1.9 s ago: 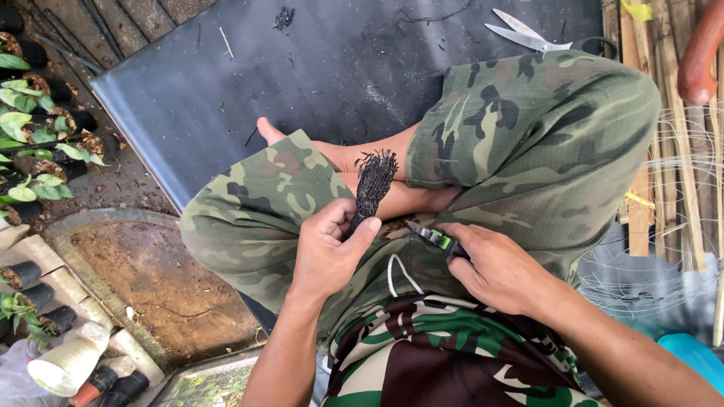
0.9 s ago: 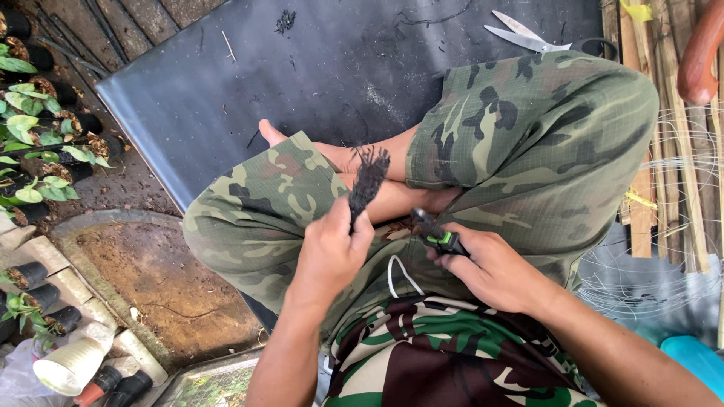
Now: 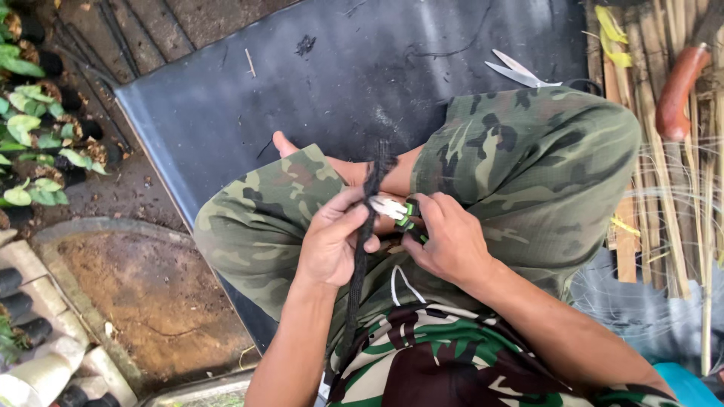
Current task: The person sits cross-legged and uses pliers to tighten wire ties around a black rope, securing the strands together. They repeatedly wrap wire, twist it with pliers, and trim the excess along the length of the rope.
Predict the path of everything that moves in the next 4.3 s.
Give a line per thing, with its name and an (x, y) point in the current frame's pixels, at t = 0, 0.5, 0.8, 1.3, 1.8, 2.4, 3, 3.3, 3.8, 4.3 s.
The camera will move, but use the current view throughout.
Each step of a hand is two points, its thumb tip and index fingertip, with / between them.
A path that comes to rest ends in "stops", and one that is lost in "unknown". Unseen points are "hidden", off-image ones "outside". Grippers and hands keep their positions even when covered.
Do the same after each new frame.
black fiber rope bundle: (360, 262) (359, 266) (341, 225) (346, 206) (386, 196) (394, 220) (396, 236) (392, 240) (389, 242) (388, 247)
green and black pliers: (407, 216) (407, 207) (385, 108) (405, 103) stops
left hand: (360, 208)/(370, 191) (365, 212)/(375, 192) (335, 148)/(338, 124) (348, 94)/(348, 74) (382, 243)/(365, 231) (383, 253)/(383, 256) (382, 267)/(394, 283) (378, 269)/(387, 278) (366, 255)/(382, 268) (380, 262)/(390, 279)
right hand: (410, 235)/(418, 197) (412, 231)/(414, 189) (398, 134)/(404, 104) (351, 178)/(335, 183) (416, 124)/(395, 140) (424, 114)/(411, 161) (418, 130)/(421, 180) (422, 126)/(420, 182) (419, 123)/(418, 176) (403, 136)/(374, 202)

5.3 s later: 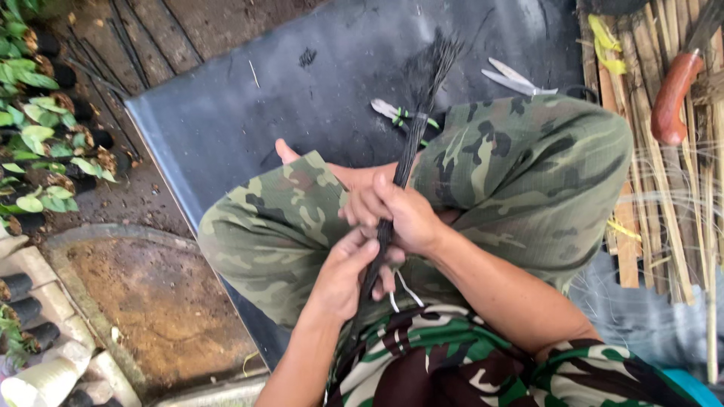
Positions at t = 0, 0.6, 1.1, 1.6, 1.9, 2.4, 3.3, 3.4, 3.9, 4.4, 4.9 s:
black fiber rope bundle: (384, 235) (375, 208) (367, 202) (370, 194) (370, 197) (388, 212) (525, 225) (524, 226) (524, 226) (524, 220) (524, 220)
thin silver wire piece: hidden hidden hidden hidden (660, 248) (622, 234) (533, 231) (530, 229) (525, 236) (520, 229) (523, 228)
left hand: (371, 241)/(383, 242) (359, 230)/(358, 231) (358, 217)/(355, 218) (361, 213)/(357, 216) (360, 214)/(357, 214) (380, 223)/(375, 222) (515, 232)/(523, 216) (515, 232)/(522, 215) (516, 231)/(523, 218) (516, 226)/(520, 214) (517, 225)/(516, 213)
right hand: (385, 172)/(392, 215) (390, 186)/(371, 186) (669, 252)/(672, 249) (628, 264)/(630, 258) (663, 253)/(673, 249) (620, 241)/(629, 228) (531, 235)/(534, 222) (529, 234)/(531, 224) (529, 233)/(528, 221) (524, 230)/(522, 218) (521, 230)/(518, 221)

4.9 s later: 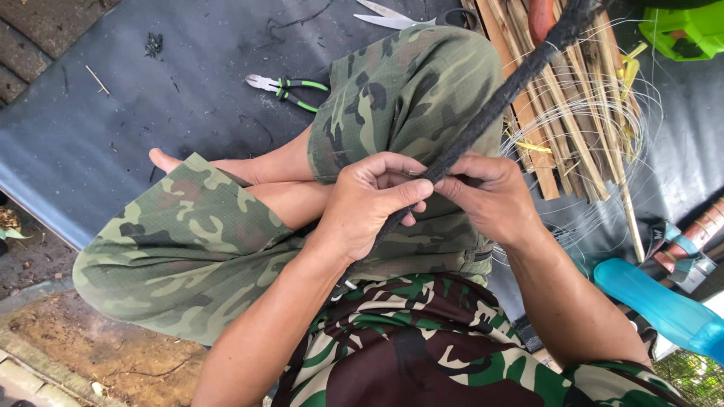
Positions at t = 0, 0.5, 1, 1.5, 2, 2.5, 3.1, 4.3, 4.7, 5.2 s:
black fiber rope bundle: (433, 175) (430, 173) (426, 169) (426, 175) (428, 175) (421, 175) (409, 173) (403, 173) (408, 180) (410, 172)
green and black pliers: (284, 88) (284, 88) (284, 88) (284, 88) (284, 88) (284, 88) (284, 88) (281, 103) (272, 99) (461, 200)
thin silver wire piece: (434, 184) (433, 183) (424, 175) (424, 180) (426, 180) (422, 184) (415, 182) (423, 194) (426, 200) (420, 186)
left hand: (423, 186)/(423, 172) (426, 182)/(423, 176) (423, 179)/(418, 170) (424, 184)/(425, 168) (426, 185)/(421, 163) (418, 182)/(413, 173) (407, 177)/(406, 175) (407, 186)/(402, 179) (411, 195)/(409, 183) (406, 177)/(403, 173)
right hand: (436, 185)/(431, 177) (436, 188)/(432, 177) (430, 184)/(439, 156) (436, 188)/(436, 188) (436, 188)/(438, 191) (430, 191)/(433, 191) (424, 187)/(422, 181) (308, 131)/(307, 98) (291, 129)/(287, 89) (455, 245)/(439, 195)

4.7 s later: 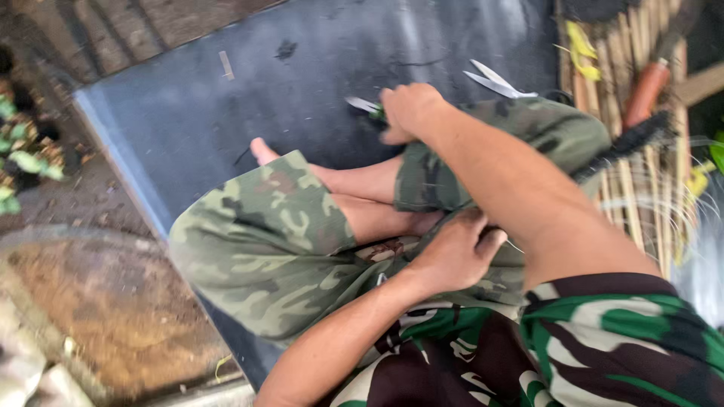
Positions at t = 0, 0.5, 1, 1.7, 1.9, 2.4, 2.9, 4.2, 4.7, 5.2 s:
black fiber rope bundle: (498, 220) (506, 213) (525, 218) (525, 217) (525, 216) (521, 214) (520, 213) (468, 222) (451, 217) (446, 215)
green and black pliers: (380, 111) (623, 257) (521, 287) (515, 272) (514, 270) (511, 268) (514, 271) (495, 256) (484, 241) (483, 238)
thin silver wire piece: (511, 244) (513, 229) (533, 232) (523, 228) (523, 227) (520, 225) (518, 225) (465, 230) (448, 222) (444, 220)
left hand: (499, 235)/(496, 223) (503, 217)/(496, 212) (525, 224)/(515, 217) (523, 221)/(515, 212) (522, 220)/(514, 212) (519, 218)/(511, 211) (519, 218)/(510, 214) (470, 234)/(466, 226) (458, 227)/(452, 219) (454, 224)/(448, 217)
right hand: (385, 141)/(391, 105) (586, 296)/(562, 245) (500, 305)/(472, 289) (494, 289)/(472, 295) (493, 288)/(471, 296) (487, 285)/(463, 290) (492, 289)/(474, 285) (469, 270)/(469, 228) (460, 254)/(477, 205) (454, 247)/(477, 205)

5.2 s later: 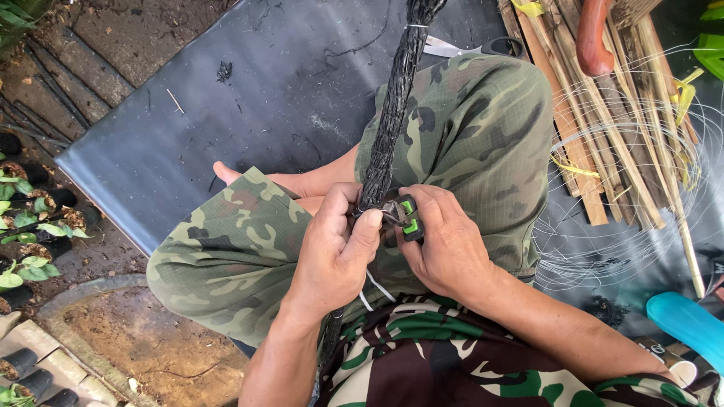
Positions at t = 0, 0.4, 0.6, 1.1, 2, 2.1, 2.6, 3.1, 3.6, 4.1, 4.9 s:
black fiber rope bundle: (370, 205) (361, 198) (360, 197) (348, 206) (346, 220) (349, 223) (354, 220) (351, 218) (362, 226) (359, 226) (370, 226)
green and black pliers: (408, 219) (403, 223) (409, 225) (401, 235) (397, 232) (404, 236) (402, 257) (399, 253) (411, 257) (402, 256) (412, 264)
thin silver wire piece: (376, 209) (364, 204) (363, 202) (353, 211) (352, 228) (356, 230) (361, 227) (356, 225) (365, 235) (363, 236) (371, 237)
left hand: (376, 212)/(375, 205) (369, 205)/(369, 201) (366, 200)/(362, 196) (352, 212)/(347, 214) (349, 227)/(354, 226) (351, 229)/(357, 230) (353, 227)/(360, 227) (349, 225)/(355, 225) (360, 233)/(364, 233) stops
right hand: (399, 232)/(407, 187) (392, 235)/(394, 202) (387, 245)/(398, 225) (399, 268)/(398, 224) (408, 252)/(395, 225) (402, 267)/(395, 237) (394, 284)/(389, 264) (410, 255)/(383, 249) (412, 292)/(403, 265) (420, 271)/(407, 277) (410, 303)/(428, 301)

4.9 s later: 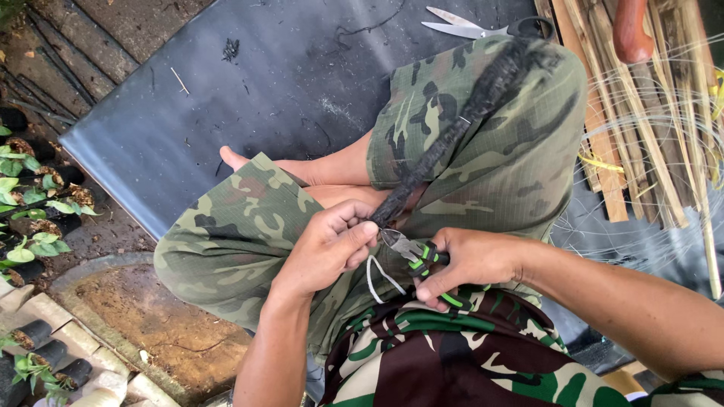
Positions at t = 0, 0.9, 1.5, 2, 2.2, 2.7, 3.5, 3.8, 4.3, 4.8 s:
black fiber rope bundle: (379, 218) (369, 206) (375, 211) (377, 215) (375, 215) (379, 217) (378, 209) (382, 208) (376, 204) (350, 213)
green and black pliers: (422, 258) (412, 248) (421, 248) (426, 249) (420, 244) (425, 249) (417, 250) (426, 254) (423, 253) (418, 219)
thin silver wire piece: (380, 230) (373, 214) (378, 221) (381, 225) (378, 225) (381, 227) (380, 218) (382, 217) (378, 216) (354, 217)
left hand: (372, 224)/(379, 225) (363, 213)/(372, 210) (373, 220)/(380, 218) (374, 222)/(379, 224) (372, 221)/(378, 223) (373, 222)/(380, 222) (369, 214)/(378, 214) (372, 213)/(384, 211) (367, 212)/(377, 207) (342, 211)/(361, 220)
right hand: (418, 298)/(437, 295) (425, 258)/(407, 269) (418, 283)/(419, 275) (432, 281)/(416, 266) (438, 267)/(422, 263) (422, 275)/(435, 285) (422, 288)/(411, 264) (442, 265)/(398, 271) (436, 279)/(404, 267) (425, 246)/(425, 192)

